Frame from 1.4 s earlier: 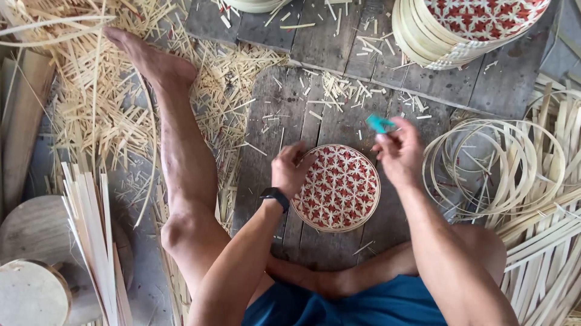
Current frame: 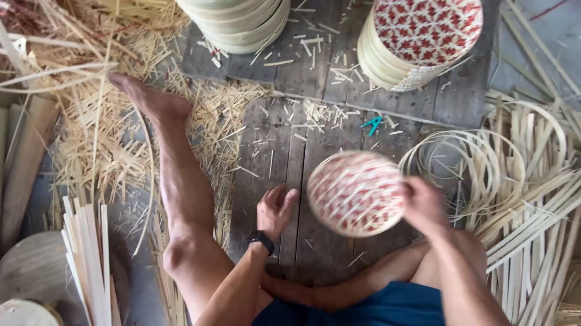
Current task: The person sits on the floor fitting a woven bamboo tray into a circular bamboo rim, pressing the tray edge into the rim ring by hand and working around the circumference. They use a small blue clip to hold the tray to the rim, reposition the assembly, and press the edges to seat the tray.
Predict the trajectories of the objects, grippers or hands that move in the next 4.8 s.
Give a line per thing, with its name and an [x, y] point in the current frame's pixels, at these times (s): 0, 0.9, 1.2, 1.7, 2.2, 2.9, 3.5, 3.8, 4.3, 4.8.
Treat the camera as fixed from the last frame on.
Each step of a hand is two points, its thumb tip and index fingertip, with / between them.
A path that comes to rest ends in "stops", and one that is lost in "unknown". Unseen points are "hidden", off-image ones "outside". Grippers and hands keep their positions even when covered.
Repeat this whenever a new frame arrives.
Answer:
red and white woven bamboo tray: [428, 25] [440, 25] [471, 4] [330, 199] [327, 195] [322, 190] [324, 197] [323, 197] [325, 200] [324, 202]
small blue clip: [372, 125] [372, 125] [372, 125] [372, 125] [372, 125] [372, 125] [372, 125] [372, 125] [372, 125] [356, 135]
thin bamboo rim ring: hidden [470, 187] [463, 189] [478, 188] [332, 204] [325, 197] [323, 197] [323, 196] [324, 199] [323, 201]
left hand: [297, 190]/[285, 183] [402, 80]/[411, 76] [420, 67]/[446, 58] [338, 248]/[345, 236] [290, 169]/[285, 159] [292, 162]/[293, 156] [304, 162]/[304, 155] [305, 161]/[305, 154] [308, 161]/[309, 158] [311, 161]/[313, 157]
right hand: [403, 189]/[407, 186] [503, 228]/[512, 222] [488, 210]/[497, 211] [531, 210]/[534, 211] [374, 191]/[376, 184] [360, 181]/[358, 174] [363, 192]/[360, 176] [363, 191]/[357, 172] [365, 166]/[373, 155] [355, 144]/[359, 132]

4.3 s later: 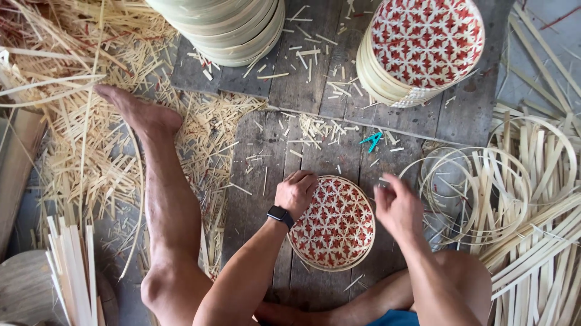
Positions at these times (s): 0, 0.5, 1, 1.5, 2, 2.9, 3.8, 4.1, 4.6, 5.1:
red and white woven bamboo tray: [331, 223] [330, 225] [330, 224] [325, 225] [326, 215] [331, 207] [327, 202] [328, 206] stops
small blue clip: [372, 140] [368, 155] [334, 180] [300, 175] stops
thin bamboo rim ring: [331, 224] [330, 225] [329, 225] [325, 228] [325, 218] [330, 209] stops
left hand: [315, 182]/[316, 178] [318, 180]/[320, 177] [316, 187]/[324, 174] [301, 280]/[301, 259] [306, 258]/[303, 248] [303, 255]/[300, 245] [310, 245]/[307, 232] [307, 255]/[306, 237] [316, 252]/[305, 240] [317, 251]/[306, 239]
right hand: [376, 189]/[385, 177] [365, 164]/[370, 151] [346, 190]/[338, 172] [339, 274]/[343, 267] [346, 257]/[343, 260] [360, 250]/[350, 248] [337, 248]/[339, 239] [356, 246]/[352, 244] [318, 172]/[323, 163] [310, 171]/[320, 165]

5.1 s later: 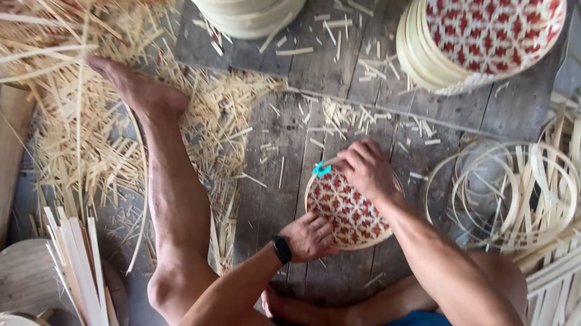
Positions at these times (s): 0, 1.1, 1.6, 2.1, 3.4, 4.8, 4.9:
red and white woven bamboo tray: [352, 204] [350, 207] [350, 220] [340, 215] [358, 191] [348, 192] [345, 198]
thin bamboo rim ring: [352, 203] [350, 207] [350, 220] [340, 215] [358, 191] [348, 192] [345, 198]
left hand: [335, 253]/[323, 238] [335, 257]/[330, 238] [333, 262]/[326, 244] [342, 261]/[332, 242] [335, 242]/[335, 230] [333, 241]/[324, 228] [332, 242]/[326, 228]
right hand: [331, 164]/[343, 157] [388, 177]/[402, 176] [363, 194]/[371, 179] [330, 206]/[344, 175] [368, 239]/[363, 238] [376, 154]/[383, 156] [372, 166]/[381, 160]

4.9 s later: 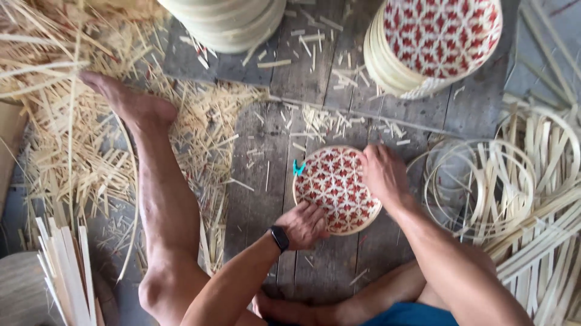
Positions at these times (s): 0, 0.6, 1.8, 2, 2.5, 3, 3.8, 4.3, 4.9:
red and white woven bamboo tray: [337, 190] [347, 179] [343, 173] [343, 173] [339, 174] [342, 175] [341, 177] [343, 169] [342, 168]
thin bamboo rim ring: [337, 190] [347, 179] [343, 173] [343, 173] [339, 174] [342, 175] [341, 177] [343, 169] [342, 168]
left hand: [327, 233]/[320, 220] [325, 225]/[320, 217] [325, 219]/[324, 212] [325, 218]/[323, 212] [320, 224]/[323, 208] [321, 228]/[321, 214] [325, 219]/[323, 210] [320, 214]/[328, 206] [310, 207]/[328, 188]
right hand: [361, 159]/[369, 154] [340, 226]/[342, 225] [350, 218]/[346, 216] [347, 218]/[345, 214] [348, 222]/[350, 222] [335, 220]/[344, 222] [341, 221]/[346, 219] [353, 208]/[345, 203] [348, 206]/[348, 202]

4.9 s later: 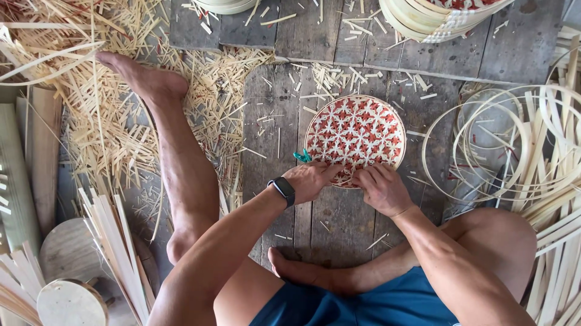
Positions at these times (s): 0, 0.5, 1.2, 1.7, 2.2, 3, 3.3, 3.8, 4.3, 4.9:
red and white woven bamboo tray: [355, 141] [353, 141] [354, 144] [352, 165] [352, 163] [334, 165] [338, 156] [349, 172] [349, 172] [344, 169]
small blue clip: [302, 157] [302, 157] [302, 157] [302, 157] [302, 157] [302, 157] [302, 157] [362, 165] [410, 171] hidden
thin bamboo rim ring: [355, 141] [353, 141] [354, 144] [352, 165] [352, 163] [334, 165] [338, 156] [349, 172] [349, 172] [344, 169]
left hand: [322, 183]/[340, 163] [323, 178]/[335, 170] [327, 186]/[334, 177] [343, 202]/[343, 189] [340, 194]/[338, 187] [328, 210]/[325, 201] [287, 172]/[280, 165] [301, 173]/[298, 167] [306, 172]/[301, 167] [295, 159]/[286, 155]
right hand: [362, 181]/[361, 176] [354, 176]/[357, 179] [362, 195]/[353, 190] [359, 207]/[365, 192] [356, 200]/[361, 187] [347, 209]/[351, 202] [352, 199]/[354, 192] [297, 148]/[307, 150] [411, 156]/[415, 155] [391, 188]/[403, 187]

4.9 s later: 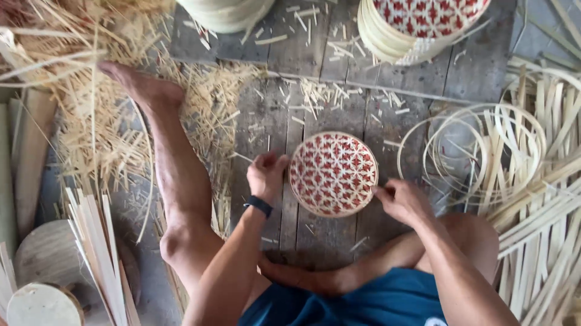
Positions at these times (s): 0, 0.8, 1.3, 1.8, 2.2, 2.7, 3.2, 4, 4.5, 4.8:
red and white woven bamboo tray: [333, 174] [337, 164] [343, 153] [330, 169] [330, 170] [327, 174] [330, 187] [336, 191] outside hidden
small blue clip: hidden hidden [387, 195] hidden hidden hidden hidden hidden [564, 247] hidden
thin bamboo rim ring: [333, 174] [337, 164] [343, 153] [330, 169] [330, 170] [327, 174] [330, 187] [336, 191] outside hidden
left hand: [288, 164]/[280, 160] [340, 212]/[341, 206] [339, 191]/[336, 182] [324, 217]/[323, 209] [325, 214]/[319, 208] [293, 175]/[283, 177] [303, 191]/[283, 182] [337, 154]/[332, 149] [311, 198]/[283, 161] [321, 221]/[287, 167]
right hand: [377, 191]/[388, 190] [364, 208]/[361, 205] [355, 194]/[359, 181] [346, 217]/[343, 214] [355, 213]/[347, 208] [364, 166]/[377, 169] [368, 174]/[375, 169] [357, 158]/[357, 154] outside/[580, 222] [478, 139]/[471, 140]

